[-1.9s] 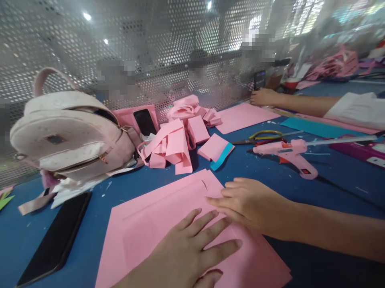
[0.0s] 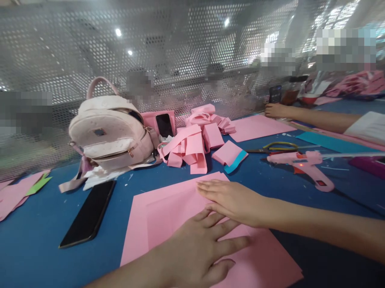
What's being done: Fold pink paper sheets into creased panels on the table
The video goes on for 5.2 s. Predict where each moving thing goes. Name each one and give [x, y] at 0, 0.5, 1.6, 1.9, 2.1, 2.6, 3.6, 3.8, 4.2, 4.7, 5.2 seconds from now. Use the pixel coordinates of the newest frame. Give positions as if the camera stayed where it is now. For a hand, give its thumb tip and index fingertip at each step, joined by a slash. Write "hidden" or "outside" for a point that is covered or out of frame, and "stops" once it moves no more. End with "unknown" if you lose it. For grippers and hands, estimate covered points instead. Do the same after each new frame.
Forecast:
creased pink paper sheet: [194, 226] [194, 226] [194, 226] [194, 226] [194, 226] [196, 231] [213, 217] [219, 222] [222, 233] [231, 246] [221, 234]
left hand: [237, 266]/[253, 240] [235, 266]/[250, 240] [230, 269]/[249, 240] [233, 266]/[250, 242] [236, 271]/[252, 243] [191, 204]/[199, 208] [164, 209]/[161, 206] [169, 215]/[164, 207] [170, 214]/[163, 216] [187, 215]/[173, 224] [170, 210]/[168, 222]
right hand: [208, 203]/[197, 192] [185, 206]/[175, 195] [171, 218]/[158, 199] [205, 201]/[193, 186] [218, 199]/[209, 182] [205, 196]/[204, 188] [217, 185]/[217, 191] [230, 189]/[226, 194] [228, 196]/[216, 190] [187, 198]/[183, 198] [180, 199]/[184, 200]

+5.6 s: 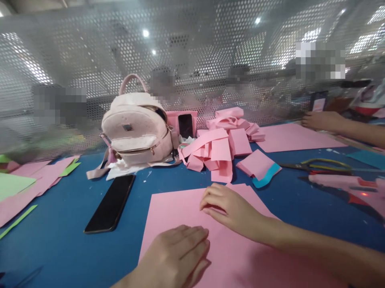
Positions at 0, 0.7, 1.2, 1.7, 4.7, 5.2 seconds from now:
left hand: [208, 259]/[221, 246] [205, 252]/[211, 238] [206, 254]/[212, 242] [208, 258]/[213, 243] unknown
right hand: [203, 208]/[203, 214] [202, 214]/[197, 215] [202, 212]/[200, 214] [202, 210]/[199, 213] [210, 232]/[211, 240] [211, 232]/[212, 241]

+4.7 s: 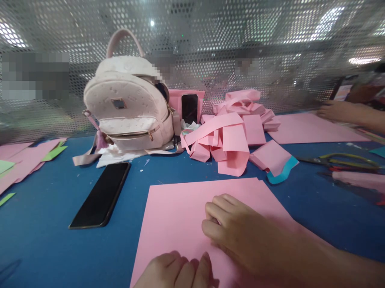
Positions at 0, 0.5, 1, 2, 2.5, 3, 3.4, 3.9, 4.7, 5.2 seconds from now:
creased pink paper sheet: [256, 256] [256, 256] [256, 256] [256, 256] outside outside outside outside [262, 280] [270, 286]
right hand: [219, 233]/[221, 244] [220, 234]/[223, 246] [214, 235]/[221, 243] [247, 224]/[250, 199] [263, 223]/[280, 209] [283, 212]/[263, 189] [267, 236]/[249, 197] [270, 241]/[252, 205] [269, 211]/[253, 202] [271, 202]/[267, 202]

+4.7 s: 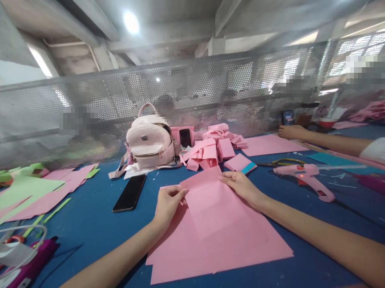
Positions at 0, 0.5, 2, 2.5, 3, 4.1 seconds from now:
creased pink paper sheet: [217, 211] [220, 213] [224, 223] [217, 213] [216, 211] [206, 200]
left hand: [189, 188]/[186, 201] [192, 191]/[189, 202] [198, 195]/[193, 205] [190, 189]/[186, 202] [188, 188]/[185, 199] [181, 184]/[178, 192]
right hand: [217, 179]/[216, 182] [219, 176]/[223, 181] [222, 173]/[228, 179] [218, 182]/[225, 187] [218, 179]/[232, 188] [217, 183]/[223, 188]

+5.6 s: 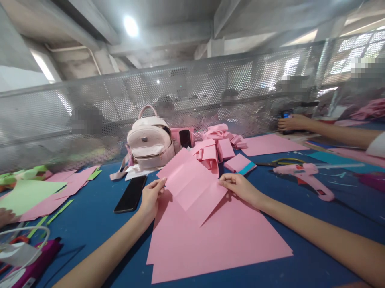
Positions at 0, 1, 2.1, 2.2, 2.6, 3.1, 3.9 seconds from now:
creased pink paper sheet: [192, 186] [192, 184] [218, 218] [217, 219] [218, 218] [216, 212] [215, 220]
right hand: [217, 181]/[224, 188] [220, 179]/[223, 187] [216, 191]/[223, 193] [215, 191]/[222, 193] [215, 191]/[219, 193] [215, 182]/[223, 186] [219, 177]/[226, 185]

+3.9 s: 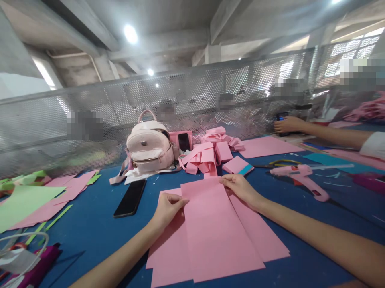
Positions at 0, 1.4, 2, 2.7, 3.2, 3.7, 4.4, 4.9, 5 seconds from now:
creased pink paper sheet: [214, 222] [205, 207] [200, 201] [193, 190] [189, 187] [186, 186] [208, 211] [201, 222] [201, 222]
left hand: [191, 198]/[184, 214] [181, 190]/[177, 204] [177, 187]/[173, 200] [173, 184]/[170, 194] [166, 183]/[167, 182] [165, 182]/[165, 180] [187, 194]/[179, 210] [181, 192]/[180, 194] [181, 192]/[181, 193]
right hand: [216, 179]/[224, 188] [214, 186]/[230, 194] [214, 186]/[224, 193] [213, 185]/[218, 193] [215, 183]/[221, 191] [215, 185]/[224, 193] [215, 183]/[220, 184] [214, 193]/[220, 194] [214, 193]/[220, 195]

